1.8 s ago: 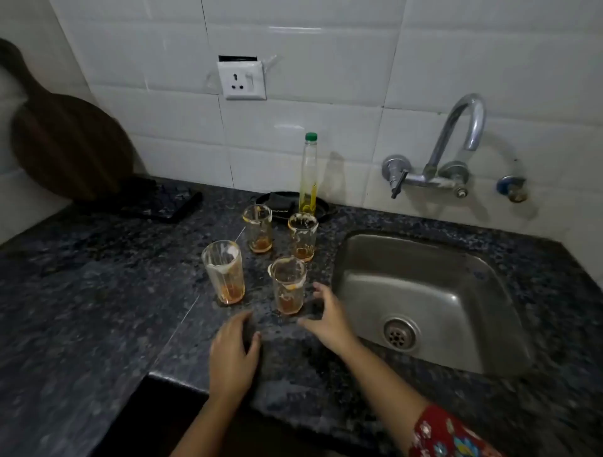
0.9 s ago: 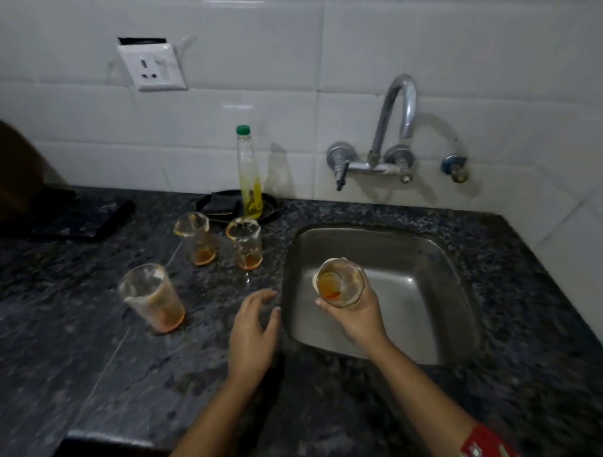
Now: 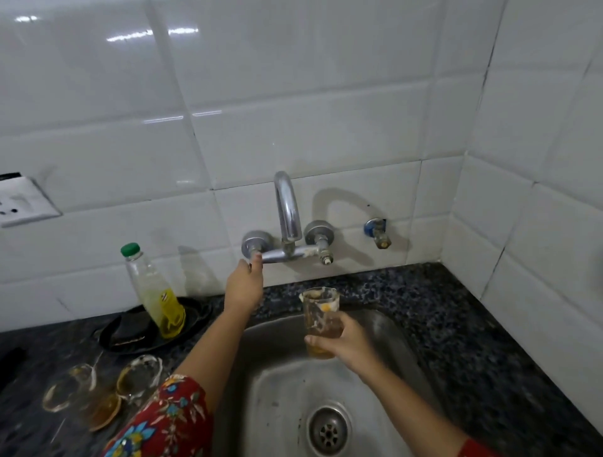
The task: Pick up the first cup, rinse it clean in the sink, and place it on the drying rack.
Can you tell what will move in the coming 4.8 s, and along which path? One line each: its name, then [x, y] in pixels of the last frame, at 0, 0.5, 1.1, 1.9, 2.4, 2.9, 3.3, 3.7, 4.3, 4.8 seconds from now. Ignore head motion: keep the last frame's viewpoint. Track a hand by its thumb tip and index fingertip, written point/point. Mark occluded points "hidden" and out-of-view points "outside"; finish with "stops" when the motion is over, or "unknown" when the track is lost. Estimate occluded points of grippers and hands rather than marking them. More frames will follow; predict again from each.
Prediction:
short clear drinking glass: [322, 322] [304, 324] [294, 322] [309, 327] [306, 332] [309, 332] [307, 334] [307, 336] [302, 352] [289, 371]
metal tap lever handle: [255, 258] [249, 278] stops
left hand: [256, 250]/[258, 271] [254, 291]/[251, 284] [296, 360]/[297, 328] [322, 336]/[313, 315] [322, 347]/[319, 319] [327, 347]/[318, 322] [323, 344]/[316, 324] [324, 348]/[318, 326] [305, 383]/[304, 341] [273, 390]/[276, 360]
right hand: [304, 342]/[319, 319] [287, 350]/[301, 316] [303, 337]/[289, 323] [314, 349]/[318, 351] [323, 333]/[320, 334] [322, 342]/[318, 337] [323, 355]/[319, 356] [322, 349]/[317, 347] [312, 374]/[298, 373] [305, 352]/[291, 369]

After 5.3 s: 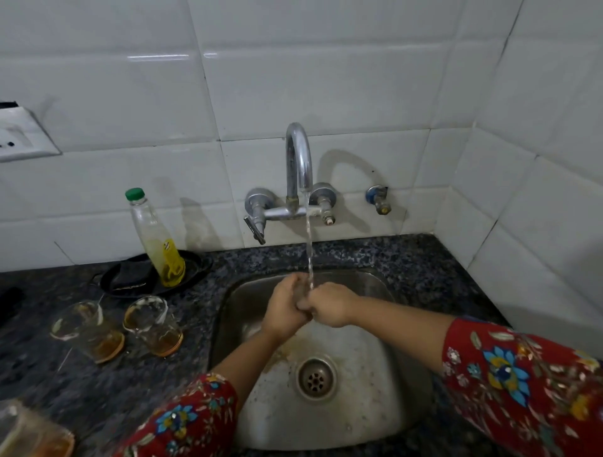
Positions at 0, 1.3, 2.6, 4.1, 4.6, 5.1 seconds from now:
left hand: [313, 311]/[314, 287] [311, 323]/[314, 287] [325, 310]/[317, 285] [310, 292]/[314, 280] [321, 291]/[318, 267] [293, 267]/[316, 279]
right hand: [317, 310]/[315, 312] [318, 302]/[310, 305] [304, 261]/[307, 272] [299, 249]/[300, 271] [299, 245]/[306, 271] [298, 267]/[290, 277]

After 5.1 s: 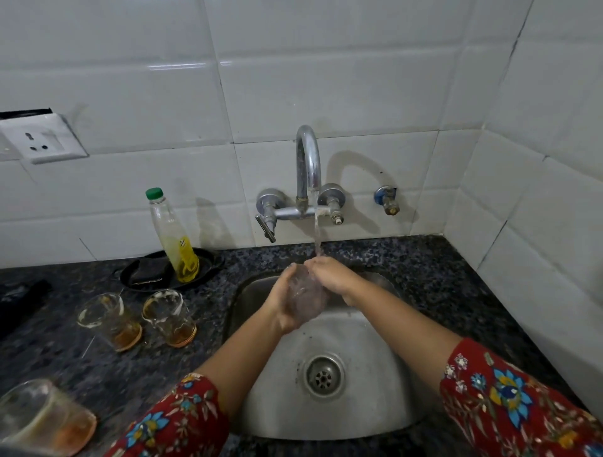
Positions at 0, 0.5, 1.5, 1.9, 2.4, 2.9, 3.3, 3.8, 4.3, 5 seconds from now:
short clear drinking glass: [307, 293] [304, 268] [321, 268] [321, 277] [307, 268] [325, 282] [329, 287] [326, 296] [319, 285] [308, 282]
left hand: [302, 264]/[324, 276] [288, 250]/[319, 259] [334, 251]/[324, 249] [324, 247]/[325, 250] [283, 257]/[305, 265] [332, 255]/[329, 261] [343, 270]/[339, 264] [329, 259]/[336, 264] [330, 268]/[305, 240] [294, 286]/[314, 299]
right hand: [307, 264]/[299, 274] [329, 292]/[313, 259] [312, 285]/[324, 273] [307, 298]/[310, 286] [295, 254]/[309, 259] [314, 306]/[330, 275] [316, 311]/[316, 297] [313, 297]/[304, 298] [310, 298]/[309, 272] [283, 281]/[301, 257]

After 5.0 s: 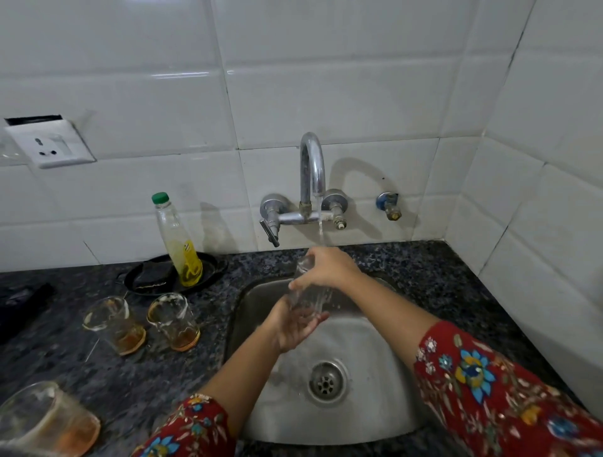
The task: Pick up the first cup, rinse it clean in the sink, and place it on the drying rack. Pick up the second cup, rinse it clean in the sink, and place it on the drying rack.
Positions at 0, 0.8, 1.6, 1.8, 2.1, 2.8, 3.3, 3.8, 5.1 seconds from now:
short clear drinking glass: [312, 286] [325, 295] [323, 309] [326, 312] [336, 300] [319, 294] [91, 251] outside outside
left hand: [298, 291]/[318, 304] [310, 248]/[306, 249] [285, 231]/[272, 216] [299, 272]/[290, 256] [304, 307]/[299, 291] [279, 311]/[278, 299] outside outside outside
right hand: [288, 285]/[305, 262] [308, 305]/[318, 282] [311, 327]/[319, 299] [325, 326]/[335, 302] [332, 313]/[352, 277] [308, 290]/[330, 268] [92, 237]/[84, 257] outside outside

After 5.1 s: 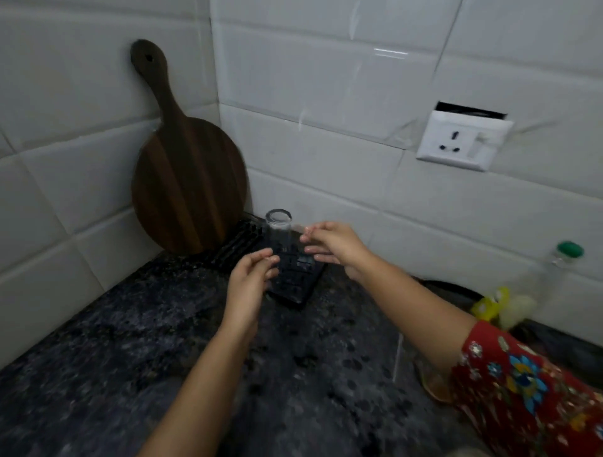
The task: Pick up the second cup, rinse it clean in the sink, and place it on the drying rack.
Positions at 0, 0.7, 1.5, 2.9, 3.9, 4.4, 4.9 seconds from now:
left hand: [271, 257]/[274, 248] [419, 420]/[430, 414] outside outside outside outside outside
right hand: [305, 231]/[304, 234] outside outside outside outside outside outside

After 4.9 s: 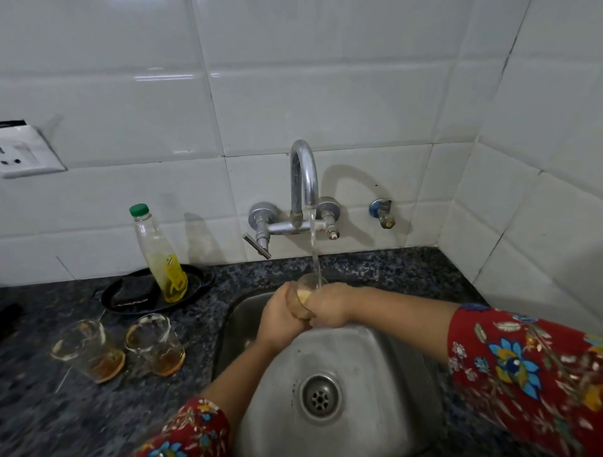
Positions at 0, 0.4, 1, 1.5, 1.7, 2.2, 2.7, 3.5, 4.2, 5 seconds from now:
tall ribbed drinking glass: [305, 297] [304, 293] [301, 348] [291, 327] [295, 320] [301, 307] [307, 303] [309, 314] [307, 331] [310, 321]
left hand: [319, 307]/[309, 289] [316, 313]/[308, 285] [277, 353]/[289, 323] [277, 358]/[287, 320] [291, 352]/[307, 312] [318, 323]/[316, 296] [321, 318]/[317, 297] [319, 334]/[318, 302] [305, 366]/[303, 326] [309, 357]/[314, 334]
right hand: [313, 321]/[309, 313] [314, 314]/[308, 310] [315, 351]/[304, 347] [320, 360]/[293, 347] [326, 327]/[307, 329] [315, 318]/[312, 317] [319, 326]/[315, 324] [324, 332]/[321, 333] [324, 358]/[299, 354] [313, 323]/[305, 330]

